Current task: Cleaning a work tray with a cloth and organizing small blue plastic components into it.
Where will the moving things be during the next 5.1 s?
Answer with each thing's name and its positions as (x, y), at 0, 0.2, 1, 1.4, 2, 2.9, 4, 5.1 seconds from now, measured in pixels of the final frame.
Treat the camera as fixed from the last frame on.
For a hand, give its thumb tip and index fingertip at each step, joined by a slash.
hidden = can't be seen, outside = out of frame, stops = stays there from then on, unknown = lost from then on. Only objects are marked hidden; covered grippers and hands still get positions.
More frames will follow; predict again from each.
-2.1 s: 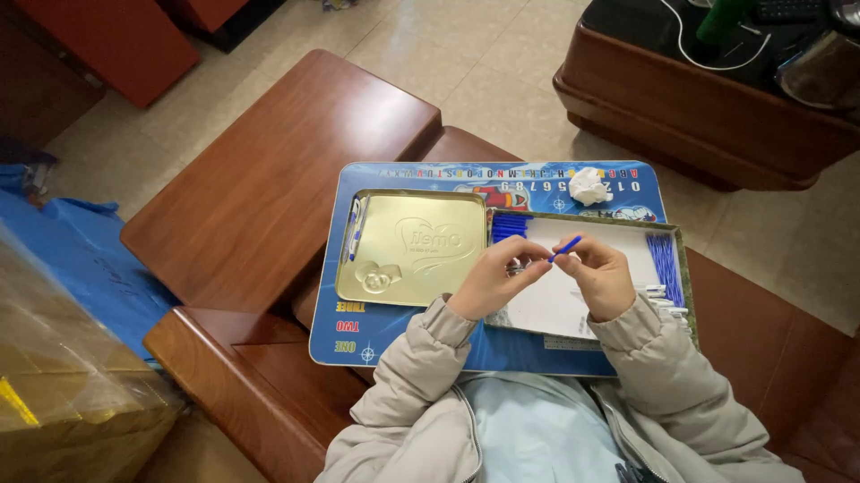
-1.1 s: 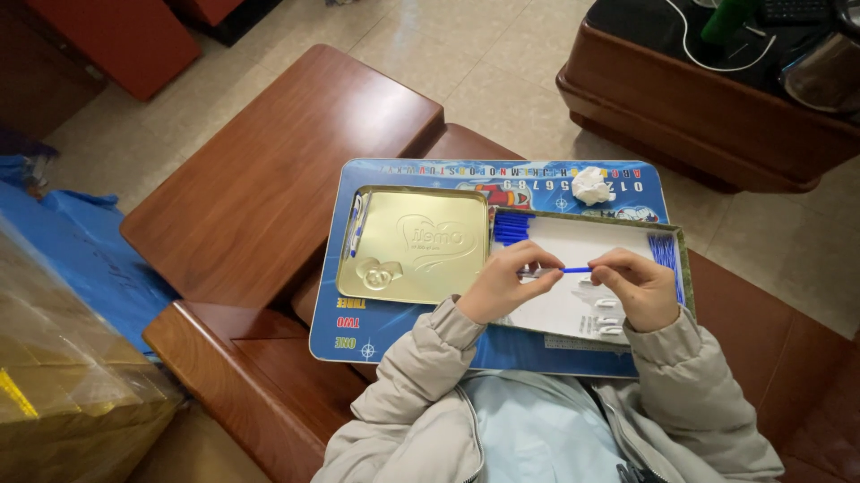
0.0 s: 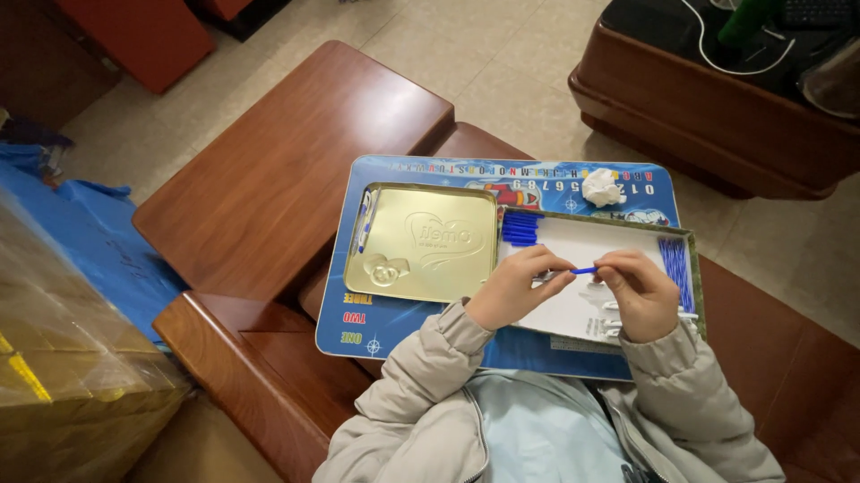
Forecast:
clear pen barrel with white clip: (546, 278) (548, 280) (538, 271) (519, 238) (365, 213) (380, 204) (376, 216) (376, 216)
clear pen barrel with white clip: hidden hidden hidden hidden hidden hidden (611, 287) (493, 232)
left hand: (570, 277)/(574, 270) (573, 277)/(576, 271) (562, 270)/(563, 266) (528, 242)/(540, 227) (370, 212)/(366, 191) (382, 210)/(376, 207) (450, 209)/(447, 211) (485, 217)/(485, 212)
right hand: (599, 268)/(600, 261) (603, 267)/(610, 260) (568, 285)/(558, 261) (604, 273)/(595, 243) (580, 282)/(573, 251) (591, 284)/(581, 266) (622, 293)/(625, 288) (594, 325)/(589, 315)

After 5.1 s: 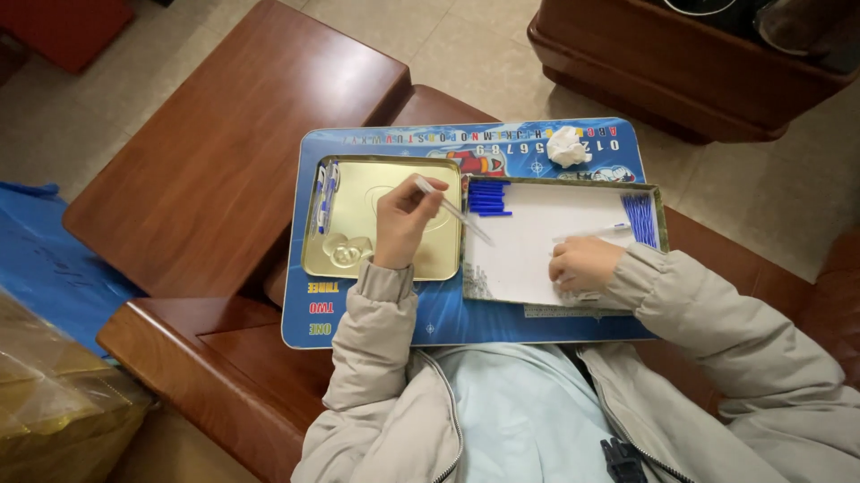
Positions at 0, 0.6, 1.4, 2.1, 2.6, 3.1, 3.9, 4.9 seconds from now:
clear pen barrel with white clip: (451, 208) (451, 204) (509, 232) (502, 228) (493, 229) (498, 237) (481, 224) (506, 247)
thin blue ink refill: hidden hidden hidden hidden hidden hidden (635, 225) (556, 239)
left hand: (442, 192)/(442, 187) (448, 188)/(455, 170) (520, 235)/(527, 220) (512, 231)/(523, 215) (511, 230)/(517, 211) (511, 234)/(520, 221) (494, 226)/(502, 209) (528, 247)/(524, 244)
right hand: (564, 289)/(558, 279) (546, 278)/(546, 272) (526, 229)/(524, 221) (524, 221)/(522, 217) (567, 367)/(545, 353) (633, 421)/(594, 408) (630, 218)/(648, 225) (561, 250)/(547, 236)

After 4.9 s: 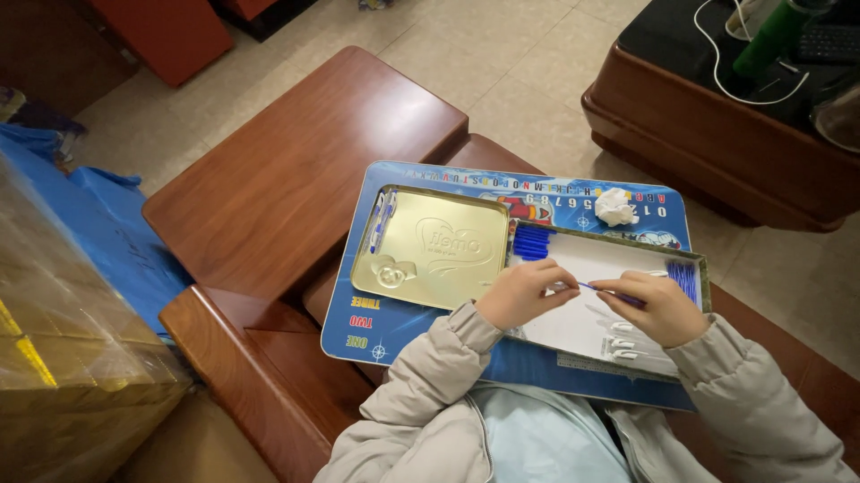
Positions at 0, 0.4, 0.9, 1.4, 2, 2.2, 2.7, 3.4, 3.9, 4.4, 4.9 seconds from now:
clear pen barrel with white clip: (554, 288) (557, 291) (507, 233) (512, 249) (510, 252) (505, 249) (521, 268) (546, 272) (544, 272) (549, 278) (555, 283)
blue pen grip tube: hidden hidden (541, 259) (538, 264) (535, 326) (536, 327) (551, 281) (573, 267) (581, 264) (589, 278) hidden
left hand: (576, 291)/(571, 288) (576, 295)/(575, 291) (517, 232)/(519, 224) (523, 254)/(525, 243) (524, 255)/(524, 250) (520, 252)/(519, 247) (538, 271)/(541, 265) (564, 276)/(564, 265) (568, 276)/(568, 264) (577, 284)/(577, 274) (582, 285)/(581, 280)
right hand: (605, 301)/(592, 285) (600, 303)/(588, 297) (577, 232)/(574, 229) (547, 270)/(550, 262) (531, 311)/(526, 288) (528, 326)/(528, 312) (548, 291)/(545, 280) (568, 269)/(571, 261) (589, 262)/(582, 256) (604, 278)/(608, 270) (595, 287)/(585, 280)

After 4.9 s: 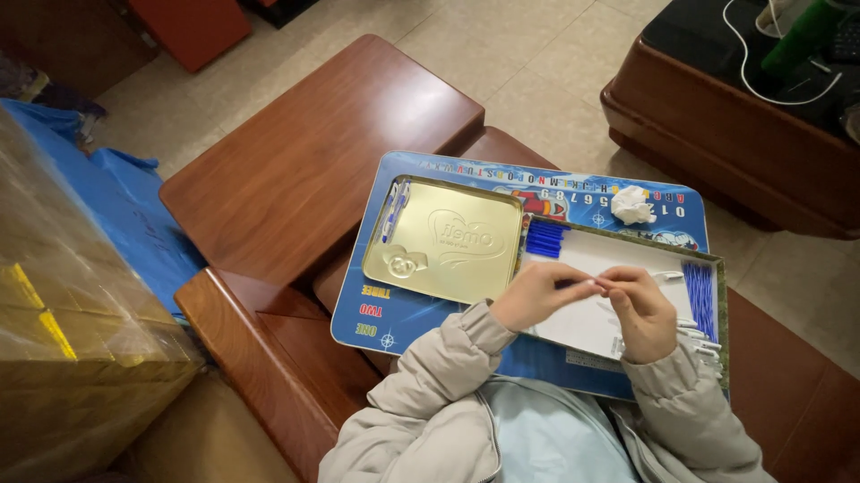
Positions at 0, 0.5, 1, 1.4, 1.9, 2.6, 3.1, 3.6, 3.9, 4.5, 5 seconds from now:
clear pen barrel with white clip: (575, 283) (467, 203) (420, 206) (429, 222) (432, 219) (411, 202) (406, 200) (408, 213) stops
clear pen barrel with white clip: hidden hidden hidden hidden hidden hidden hidden (630, 286) (605, 255) (529, 202) (485, 207)
left hand: (598, 286)/(597, 280) (474, 202)/(485, 193) (416, 183)/(421, 177) (418, 221)/(413, 222) (411, 231)/(418, 227) (405, 225)/(407, 230) (407, 219)/(406, 224) (430, 214)/(426, 212) (566, 273)/(574, 246) (511, 223)/(508, 204) (496, 209)/(499, 206)
right hand: (611, 288)/(602, 281) (633, 292)/(616, 274) (631, 297)/(616, 282) (634, 293)/(620, 281) (626, 297)/(617, 283) (621, 300)/(611, 287) (619, 303)/(608, 289) (642, 284)/(641, 277) (622, 267)/(619, 255) (535, 310)/(532, 307) (549, 290)/(551, 286)

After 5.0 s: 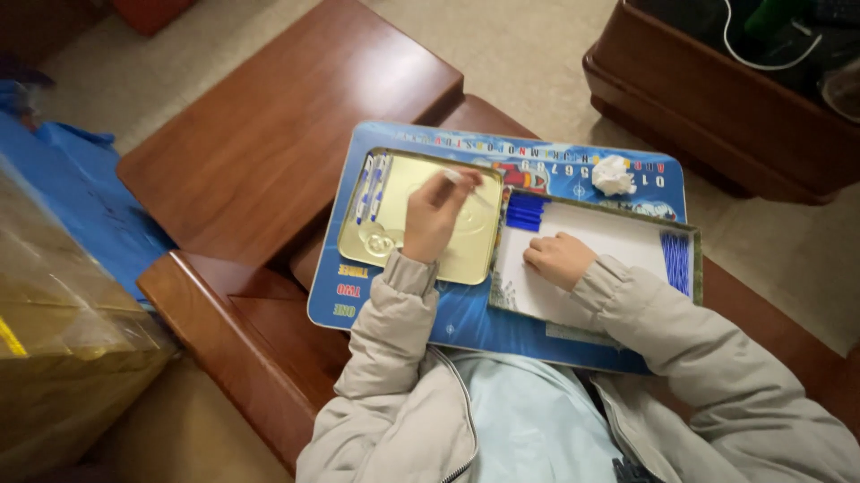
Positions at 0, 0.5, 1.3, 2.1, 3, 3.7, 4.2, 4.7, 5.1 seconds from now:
clear pen barrel with white clip: (460, 178) (539, 232) (539, 230) (530, 228) (547, 260) (552, 255) (498, 208) (499, 214) (504, 224)
thin blue ink refill: hidden hidden hidden (673, 263) (590, 262) (590, 255) hidden hidden hidden
left hand: (473, 180)/(476, 176) (541, 236)/(552, 224) (545, 233)/(553, 220) (541, 234)/(539, 216) (569, 261)/(572, 256) (570, 257)/(572, 252) (519, 204)/(522, 190) (518, 212)/(518, 198) (520, 228)/(525, 212)
right hand: (529, 261)/(531, 257) (554, 239)/(555, 226) (558, 231)/(558, 224) (670, 249)/(679, 253) (592, 267)/(585, 263) (587, 259)/(589, 256) (572, 202)/(569, 195) (535, 240)/(543, 233) (553, 225)/(548, 216)

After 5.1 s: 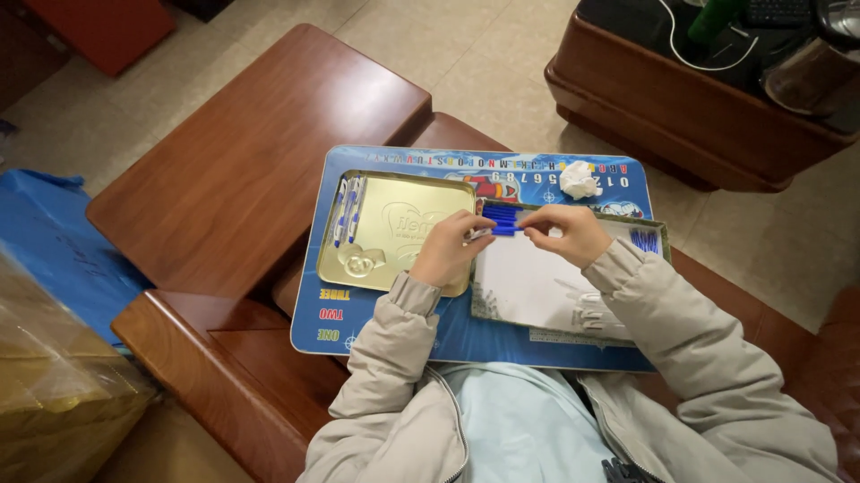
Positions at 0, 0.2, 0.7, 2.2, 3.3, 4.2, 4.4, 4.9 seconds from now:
clear pen barrel with white clip: (477, 233) (479, 233) (485, 239) (406, 211) hidden (361, 206) stops
clear pen barrel with white clip: hidden hidden hidden (577, 284) (601, 252) (498, 205) (501, 204) (496, 213)
left hand: (493, 236)/(496, 221) (495, 237)/(499, 223) (503, 243)/(506, 228) (411, 211)/(409, 204) (407, 200)/(401, 182) (484, 219)/(500, 197) (482, 218)/(497, 199) (491, 225)/(498, 202)
right hand: (523, 231)/(518, 222) (527, 226)/(520, 220) (529, 221)/(522, 215) (602, 262)/(593, 229) (606, 264)/(599, 255) (494, 292)/(490, 285) stops

